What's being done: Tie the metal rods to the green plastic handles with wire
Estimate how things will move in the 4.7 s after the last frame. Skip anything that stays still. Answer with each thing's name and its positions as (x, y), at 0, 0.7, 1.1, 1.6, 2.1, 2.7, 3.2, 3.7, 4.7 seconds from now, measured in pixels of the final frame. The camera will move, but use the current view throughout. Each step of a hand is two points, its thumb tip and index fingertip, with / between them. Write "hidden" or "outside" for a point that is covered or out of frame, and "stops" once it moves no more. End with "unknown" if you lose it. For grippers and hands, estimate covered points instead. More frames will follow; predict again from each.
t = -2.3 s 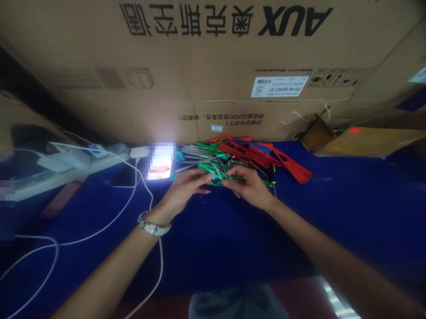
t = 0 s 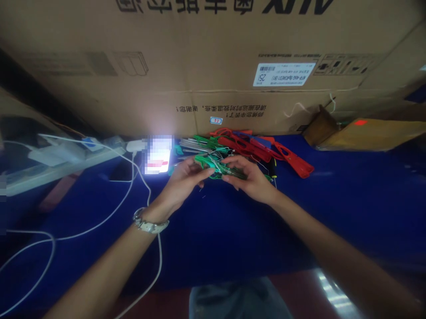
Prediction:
left hand: (218, 170)/(210, 167) (218, 173)/(211, 176) (220, 172)/(216, 174) (220, 177)/(220, 176) (218, 165)/(212, 172) (218, 167)/(218, 164) (219, 170)/(218, 172) (220, 172)/(217, 173) (218, 172)/(216, 178)
right hand: (222, 178)/(222, 165) (224, 179)/(221, 169) (225, 178)/(222, 168) (221, 186)/(223, 180) (217, 180)/(225, 183) (219, 176)/(226, 177) (219, 178)/(225, 180) (218, 179)/(226, 181) (217, 183)/(220, 185)

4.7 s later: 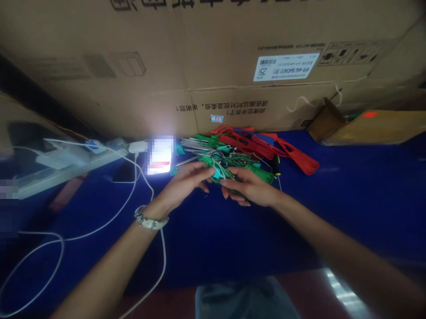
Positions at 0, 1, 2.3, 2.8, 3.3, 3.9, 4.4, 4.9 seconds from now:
green plastic handle: (223, 173) (222, 173) (223, 172) (223, 173) (227, 170) (224, 180) (226, 186) (226, 186)
metal rod: (216, 165) (214, 163) (213, 159) (210, 161) (204, 151) (181, 144) (187, 136) (198, 157)
white tie wire: (221, 170) (221, 167) (218, 164) (219, 166) (223, 163) (211, 166) (218, 150) (217, 170)
left hand: (219, 171)/(218, 177) (219, 165)/(215, 172) (214, 163)/(199, 153) (215, 170)/(211, 164) (203, 158)/(214, 153) (180, 147)/(192, 141) (186, 142)/(202, 138) (200, 162)/(196, 165)
right hand: (218, 182)/(222, 184) (223, 173)/(225, 169) (222, 171)/(224, 167) (222, 181)/(223, 176) (230, 179)/(230, 175) (226, 185)/(223, 177) (223, 165)/(222, 164) (228, 173)/(236, 177)

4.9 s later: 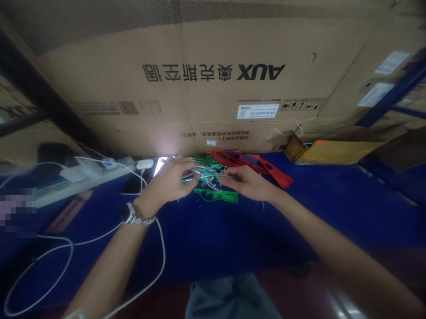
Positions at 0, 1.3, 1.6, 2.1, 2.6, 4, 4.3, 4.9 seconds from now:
metal rod: (196, 172) (199, 183) (201, 184) (203, 184) (205, 189) (204, 182) (200, 181) (196, 178)
white tie wire: (210, 182) (210, 189) (211, 190) (213, 191) (213, 195) (207, 197) (214, 186) (214, 189)
left hand: (198, 176)/(194, 178) (203, 183)/(194, 189) (201, 190)/(198, 193) (216, 189)/(208, 196) (214, 191)/(213, 191) (204, 190)/(209, 183) (202, 183)/(204, 181) (200, 179)/(203, 176)
right hand: (217, 183)/(224, 187) (228, 195)/(228, 193) (226, 193)/(226, 191) (221, 193)/(222, 190) (216, 192)/(223, 197) (223, 198)/(230, 190) (227, 188)/(229, 189) (225, 199)/(224, 186)

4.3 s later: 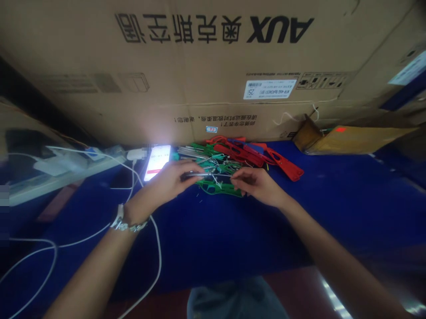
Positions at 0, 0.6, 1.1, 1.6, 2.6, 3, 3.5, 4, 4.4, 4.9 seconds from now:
metal rod: (200, 175) (194, 171) (198, 166) (195, 174) (207, 177) (204, 179) (205, 178) (203, 178) stops
left hand: (202, 177)/(204, 174) (200, 173)/(203, 169) (203, 167)/(206, 164) (198, 176)/(199, 173) (221, 183)/(216, 190) (214, 185)/(210, 193) (211, 184)/(207, 191) (211, 184)/(203, 193) stops
right hand: (231, 183)/(232, 183) (229, 195)/(228, 181) (230, 189)/(223, 182) (225, 191)/(226, 191) (227, 192)/(227, 191) (225, 192)/(223, 191) (224, 190)/(220, 188) (229, 185)/(223, 173) (224, 183)/(212, 177) (227, 190)/(224, 177)

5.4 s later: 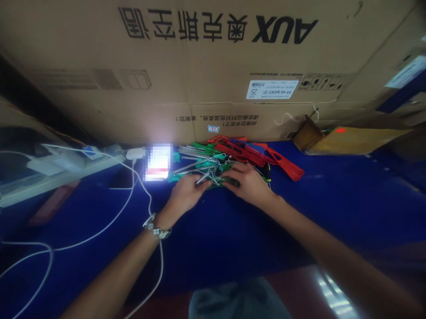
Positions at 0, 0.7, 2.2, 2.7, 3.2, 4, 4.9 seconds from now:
metal rod: (203, 178) (204, 178) (203, 177) (203, 178) (202, 178) (203, 180) (195, 173)
left hand: (211, 183)/(203, 192) (211, 183)/(203, 192) (211, 182)/(202, 191) (212, 182)/(205, 191) (211, 183)/(209, 187) (210, 181)/(206, 188) (200, 174)/(202, 171)

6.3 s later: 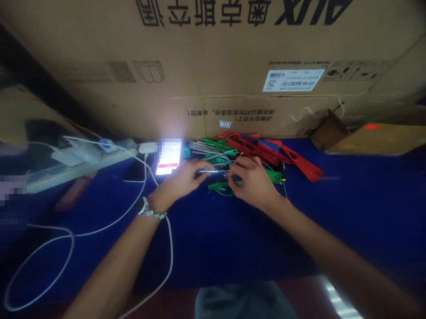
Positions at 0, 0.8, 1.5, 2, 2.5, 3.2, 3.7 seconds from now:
metal rod: (208, 172) (210, 174) (210, 177) (210, 177) (211, 178) stops
white tie wire: (224, 174) (223, 174) (224, 177) (224, 179) (225, 181) (225, 185) (223, 185)
left hand: (209, 173)/(214, 169) (212, 176)/(219, 173) (213, 179)/(219, 178) (213, 179)/(219, 178) (214, 181)/(219, 179) (218, 182)/(218, 183) (215, 183)/(218, 185)
right hand: (233, 175)/(230, 180) (226, 174)/(225, 179) (226, 181)/(225, 185) (226, 181)/(221, 177) (225, 177)/(228, 183) (228, 181)/(223, 179) (226, 190)/(222, 184)

